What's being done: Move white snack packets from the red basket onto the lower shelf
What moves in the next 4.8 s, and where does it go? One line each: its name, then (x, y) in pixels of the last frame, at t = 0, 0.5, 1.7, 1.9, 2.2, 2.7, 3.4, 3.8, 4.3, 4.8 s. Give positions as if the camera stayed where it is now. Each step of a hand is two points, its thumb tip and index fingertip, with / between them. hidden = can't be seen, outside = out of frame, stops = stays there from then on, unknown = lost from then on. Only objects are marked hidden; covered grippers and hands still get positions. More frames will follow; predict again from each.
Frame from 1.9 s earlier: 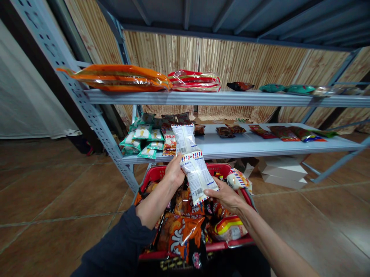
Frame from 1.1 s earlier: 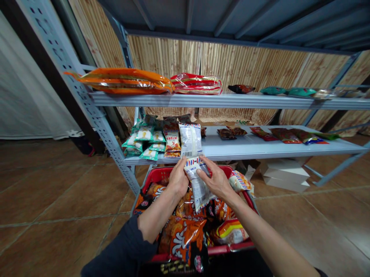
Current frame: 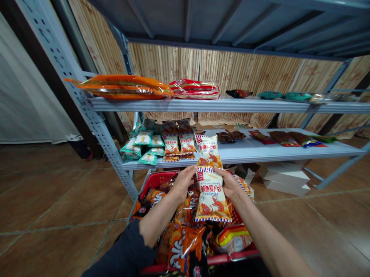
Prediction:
white twin snack packet with striped edges: (209, 170) (206, 174) (198, 176) (198, 175) (198, 175) (196, 176) (198, 176) stops
left hand: (198, 168)/(201, 167) (199, 174)/(197, 170) (188, 176)/(189, 175) (188, 177)/(189, 173) (191, 181)/(192, 175) (189, 180)/(190, 173) (193, 184)/(194, 174) (194, 184)/(194, 174) (193, 182)/(194, 174) (198, 188)/(197, 175)
right hand: (213, 169)/(207, 169) (209, 174)/(206, 172) (205, 177)/(201, 175) (203, 180)/(201, 174) (203, 179)/(201, 174) (203, 183)/(201, 173) (205, 182)/(203, 170) (205, 181)/(203, 170) (205, 180)/(204, 170) (208, 178)/(208, 168)

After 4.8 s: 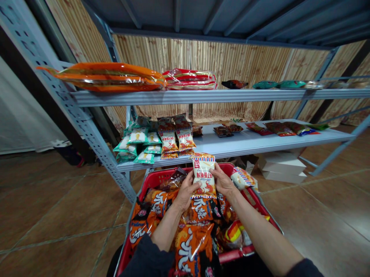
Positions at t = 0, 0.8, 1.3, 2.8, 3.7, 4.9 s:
white twin snack packet with striped edges: (203, 171) (205, 171) (205, 171) (201, 165) (205, 147) (173, 130)
left hand: (202, 182)/(199, 170) (203, 188)/(199, 168) (200, 181)/(200, 169) (197, 166)/(196, 159) (201, 157)/(202, 156) (173, 139)/(166, 134)
right hand: (211, 171)/(210, 161) (212, 170)/(212, 159) (212, 169)/(213, 159) (205, 154)/(201, 155) (210, 141)/(207, 140) (175, 123)/(176, 123)

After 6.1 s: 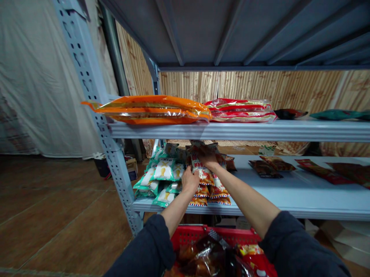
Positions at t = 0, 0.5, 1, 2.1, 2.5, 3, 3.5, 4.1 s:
white twin snack packet with striped edges: (199, 166) (199, 171) (197, 169) (196, 166) (196, 166) (193, 159) (195, 165) (195, 165)
white twin snack packet with striped edges: (212, 185) (208, 191) (26, 23) hidden hidden hidden hidden hidden
white and orange twin snack packet: (219, 185) (219, 185) (219, 185) (221, 186) (219, 183) hidden hidden (216, 169)
right hand: (198, 154)/(196, 151) (193, 160)/(191, 155) unknown

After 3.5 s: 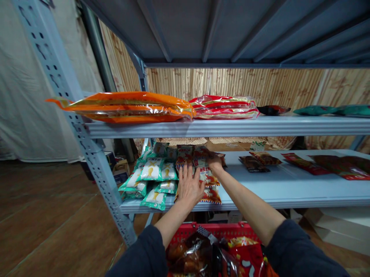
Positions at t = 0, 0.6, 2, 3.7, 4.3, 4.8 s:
left hand: (204, 182)/(199, 168) (196, 186)/(194, 174) (197, 186)/(196, 173) outside outside/(224, 255) outside

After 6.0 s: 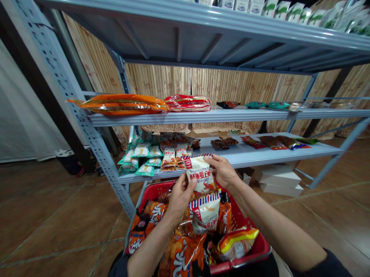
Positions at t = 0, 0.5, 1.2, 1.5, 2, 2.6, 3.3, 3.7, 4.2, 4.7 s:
white twin snack packet with striped edges: (204, 200) (204, 201) (205, 201) (205, 202) (204, 199) (202, 194) (203, 187) stops
left hand: (196, 180)/(195, 169) (195, 181)/(193, 170) (197, 182)/(195, 171) (197, 182)/(195, 170) (195, 179)/(194, 171) (193, 176)/(192, 168) (194, 183)/(198, 175) (190, 181)/(196, 178) (189, 179)/(192, 179) (190, 181)/(191, 180)
right hand: (206, 158)/(205, 159) (206, 159)/(205, 160) (207, 159)/(208, 161) (207, 158)/(209, 161) (209, 160)/(207, 164) (205, 172)/(201, 165) (205, 167)/(202, 162) (205, 167)/(201, 162) (203, 185)/(199, 177) (203, 184)/(200, 180)

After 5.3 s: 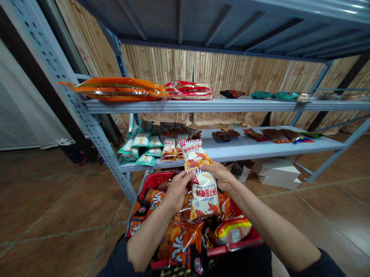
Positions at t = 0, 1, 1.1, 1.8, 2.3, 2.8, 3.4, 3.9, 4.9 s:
white twin snack packet with striped edges: (200, 170) (201, 162) (201, 161) (202, 161) (201, 159) (197, 156) (192, 159) (194, 159) (199, 158)
left hand: (195, 171)/(198, 168) (194, 161)/(194, 164) (193, 161)/(194, 164) (196, 161)/(196, 165) (195, 159)/(195, 163) (191, 158)/(192, 160) (186, 160)/(187, 162) (190, 160)/(190, 162) (191, 160)/(193, 162)
right hand: (200, 168)/(198, 166) (211, 195)/(207, 183) (211, 195)/(206, 183) (215, 197)/(210, 181) (220, 187)/(214, 178) (216, 193)/(212, 189) (212, 193)/(213, 185) (210, 202)/(215, 186) (228, 184)/(219, 182)

